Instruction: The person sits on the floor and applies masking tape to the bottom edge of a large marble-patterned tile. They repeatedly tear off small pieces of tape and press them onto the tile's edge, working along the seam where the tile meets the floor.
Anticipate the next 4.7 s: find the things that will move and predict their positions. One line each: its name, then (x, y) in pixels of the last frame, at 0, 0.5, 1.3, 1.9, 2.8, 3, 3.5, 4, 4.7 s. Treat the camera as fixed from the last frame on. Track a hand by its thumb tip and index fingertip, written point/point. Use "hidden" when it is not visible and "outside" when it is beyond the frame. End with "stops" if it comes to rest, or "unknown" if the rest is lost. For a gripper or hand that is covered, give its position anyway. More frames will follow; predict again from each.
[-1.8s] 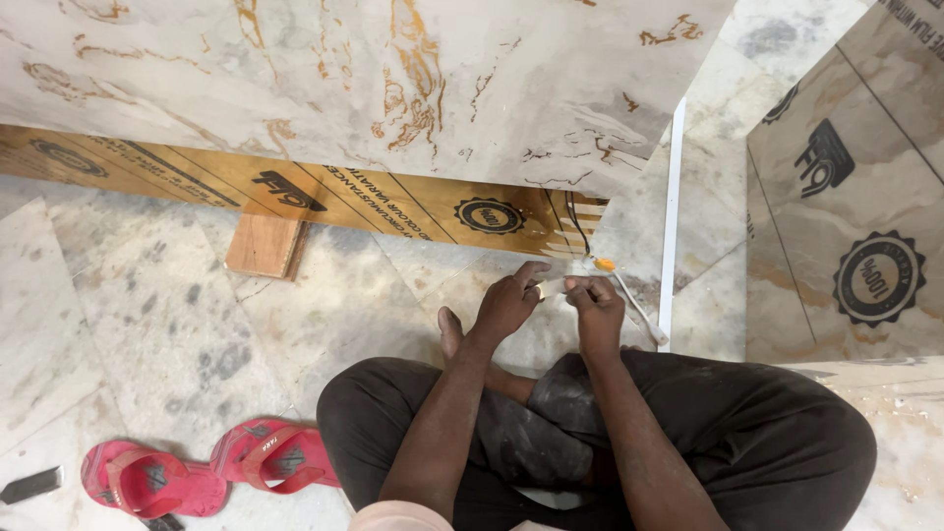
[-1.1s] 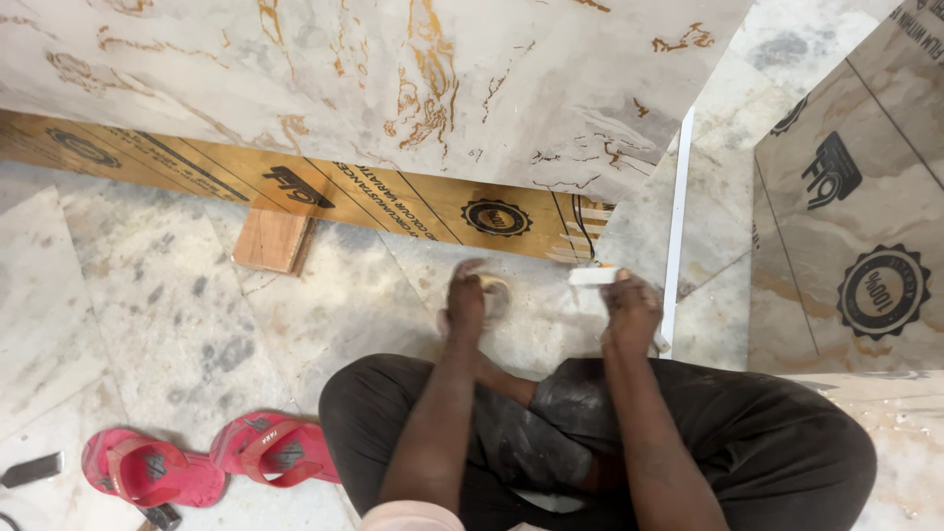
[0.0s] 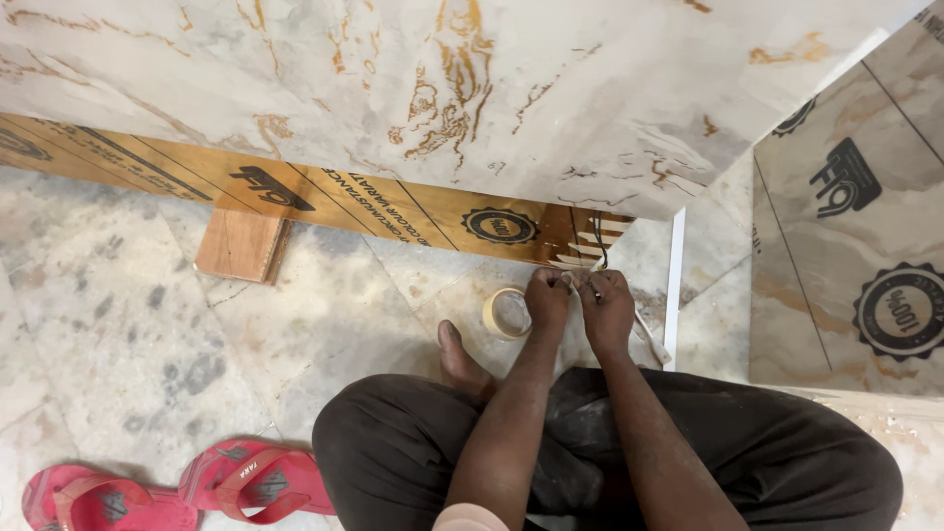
left hand: (568, 274)/(563, 275) (560, 271)/(561, 266) (565, 275)/(558, 260) (568, 274)/(562, 267) (551, 260)/(555, 265) (514, 258)/(538, 260) (512, 260)/(544, 262) (539, 271)/(545, 268) (527, 259)/(539, 261)
right hand: (576, 281)/(584, 277) (579, 286)/(580, 280) (579, 280)/(576, 270) (581, 282)/(581, 273) (561, 283)/(598, 264) (565, 276)/(596, 276) (574, 268)/(598, 277) (580, 293)/(575, 293) (569, 287)/(560, 275)

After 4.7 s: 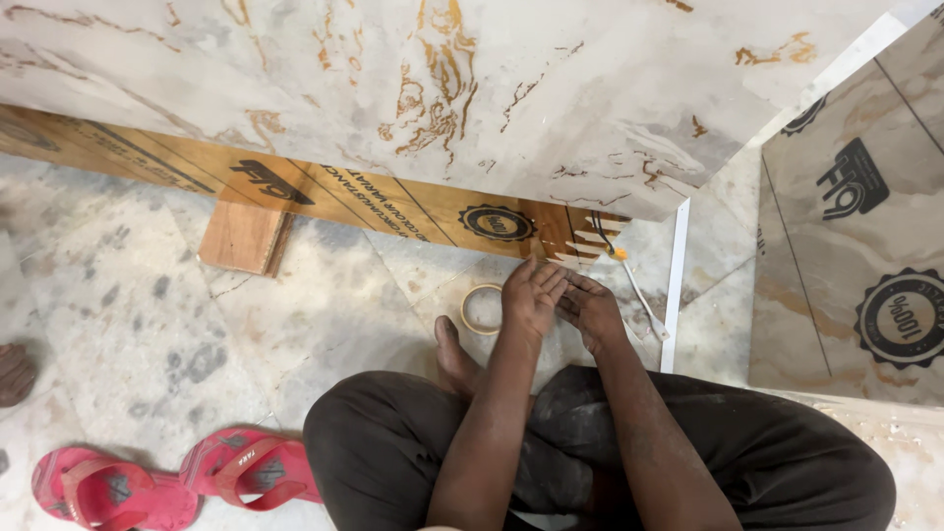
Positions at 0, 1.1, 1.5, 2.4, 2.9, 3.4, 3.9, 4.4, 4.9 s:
left hand: (529, 260)/(541, 262) (542, 267)/(540, 266) (543, 266)/(544, 264) (539, 265)/(542, 249) (543, 266)/(544, 248) (560, 270)/(546, 241) (560, 271)/(542, 243) (562, 277)/(548, 246) (556, 282)/(542, 271)
right hand: (570, 288)/(561, 276) (559, 274)/(589, 274) (565, 277)/(589, 275) (563, 277)/(589, 271) (567, 272)/(593, 261) (573, 280)/(577, 258) (570, 278)/(578, 265) (569, 279)/(578, 265) (571, 283)/(573, 282)

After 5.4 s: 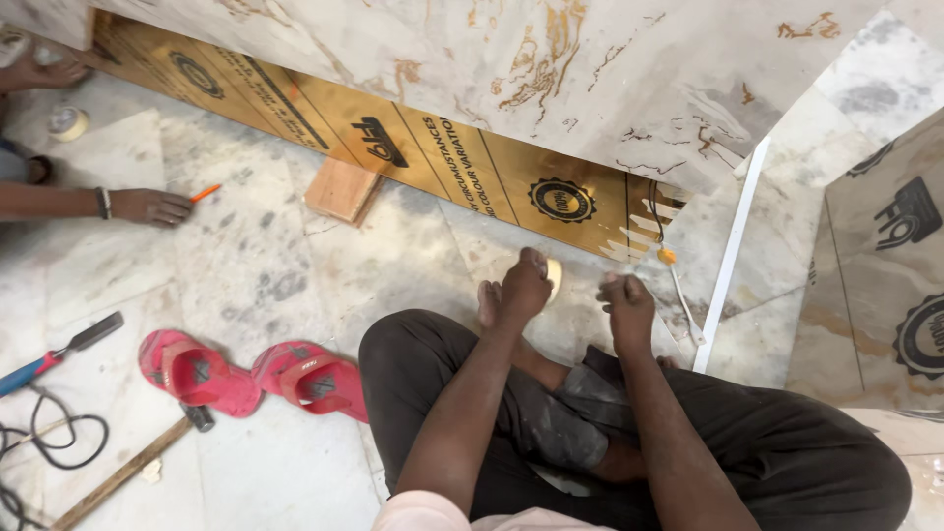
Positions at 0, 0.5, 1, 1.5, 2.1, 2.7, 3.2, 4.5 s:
roll of cream masking tape: (546, 280) (560, 267) (541, 263) (528, 241) (529, 245) (523, 253) (522, 242) (522, 240)
left hand: (545, 276)/(539, 261) (547, 269)/(537, 229) (524, 278)/(518, 246) (517, 253)/(517, 225) (523, 270)/(519, 240) (520, 271)/(520, 248) stops
right hand: (609, 276)/(606, 286) (559, 269)/(557, 268) (560, 267)/(539, 248) (537, 269)/(537, 257) (556, 258)/(547, 242) (542, 266)/(544, 244) (534, 276)/(537, 242) (534, 273)/(538, 244)

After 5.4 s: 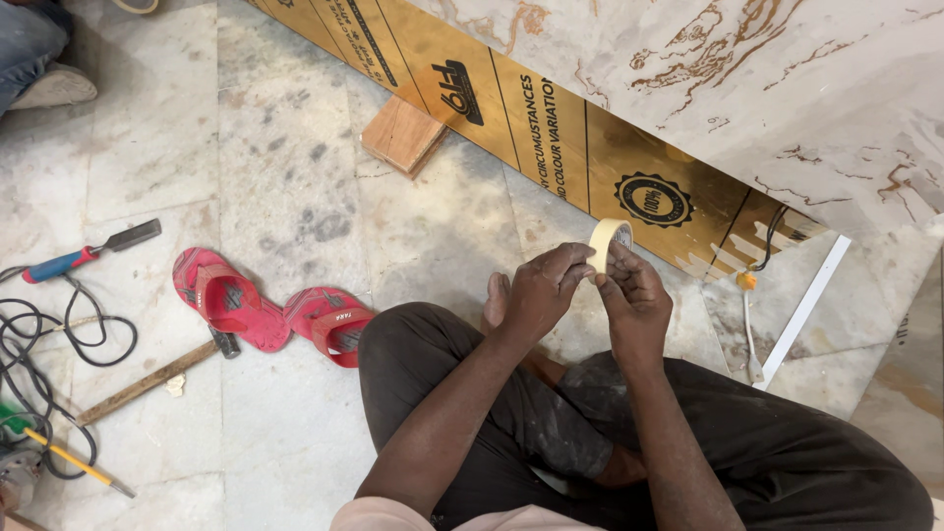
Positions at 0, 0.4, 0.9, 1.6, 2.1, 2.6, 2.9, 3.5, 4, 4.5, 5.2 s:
roll of cream masking tape: (609, 248) (607, 246) (611, 246) (608, 252) (590, 256) (603, 264) (589, 272) (565, 271) (554, 271) (553, 269) (524, 241)
strip of masking tape: hidden hidden hidden hidden hidden hidden hidden (591, 268) (597, 269) (597, 268) (656, 251)
left hand: (588, 270)/(588, 251) (588, 267)/(580, 252) (586, 268)/(583, 254) (577, 264)/(576, 256) (577, 275)/(571, 263) (592, 291)/(582, 282) (591, 293)/(589, 283) (576, 272)/(578, 260) (570, 266)/(573, 267) (566, 269)/(578, 257) (540, 262)/(534, 247)
right hand: (598, 277)/(613, 244) (599, 276)/(614, 245) (597, 276)/(611, 247) (594, 280)/(608, 251) (592, 277)/(602, 252) (596, 273)/(611, 253) (616, 265)/(620, 262) (613, 272)/(615, 273) (627, 265)/(623, 266) (627, 266)/(627, 267) (697, 261)/(697, 263)

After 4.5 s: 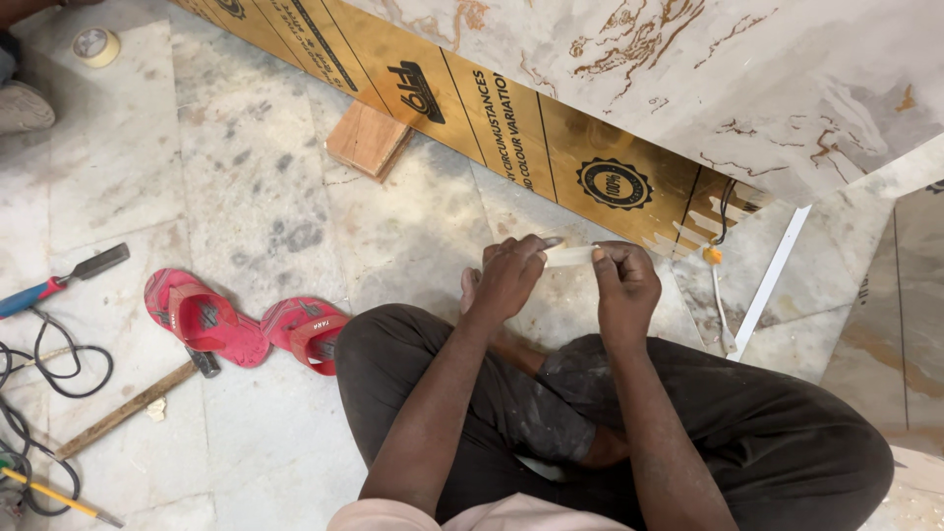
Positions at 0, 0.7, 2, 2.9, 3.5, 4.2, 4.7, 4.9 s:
roll of cream masking tape: (527, 260) (499, 235) (480, 261) stops
strip of masking tape: (569, 255) (625, 235) (642, 265) (641, 262) (646, 262) (639, 264) stops
left hand: (540, 259)/(551, 246) (517, 254)/(510, 240) (639, 275)/(632, 266) (635, 269)/(631, 273) stops
right hand: (598, 251)/(598, 253) (665, 240)/(664, 243) (649, 271)/(654, 259) (651, 264)/(652, 258) (657, 268)/(661, 254) (644, 264)/(654, 262) (642, 259)/(655, 270) (641, 255)/(665, 269)

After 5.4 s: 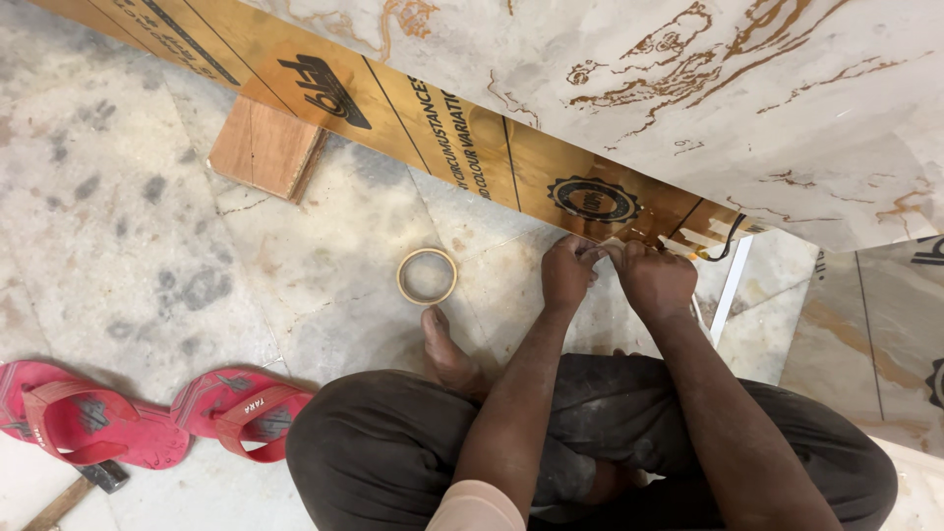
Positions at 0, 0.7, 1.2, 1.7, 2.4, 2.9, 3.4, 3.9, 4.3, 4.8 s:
roll of cream masking tape: (426, 276) (426, 276) (426, 276) (426, 276) (426, 276) (426, 276) (426, 276) (426, 276) (426, 276) (389, 280)
left hand: (603, 249)/(596, 252) (602, 251)/(597, 250) (603, 252)/(593, 249) (602, 250)/(591, 247) (585, 248)/(573, 240) (585, 254)/(585, 244) (587, 255)/(587, 242) (590, 256)/(588, 239) (582, 235)/(575, 223) (418, 248)/(407, 229)
right hand: (606, 249)/(638, 266) (609, 259)/(624, 296) (612, 249)/(609, 286) (611, 266)/(609, 281) (599, 252)/(596, 248) (597, 258)/(595, 256) (598, 254)/(598, 250) (603, 259)/(608, 247) (590, 267)/(593, 263) (534, 268)/(535, 279)

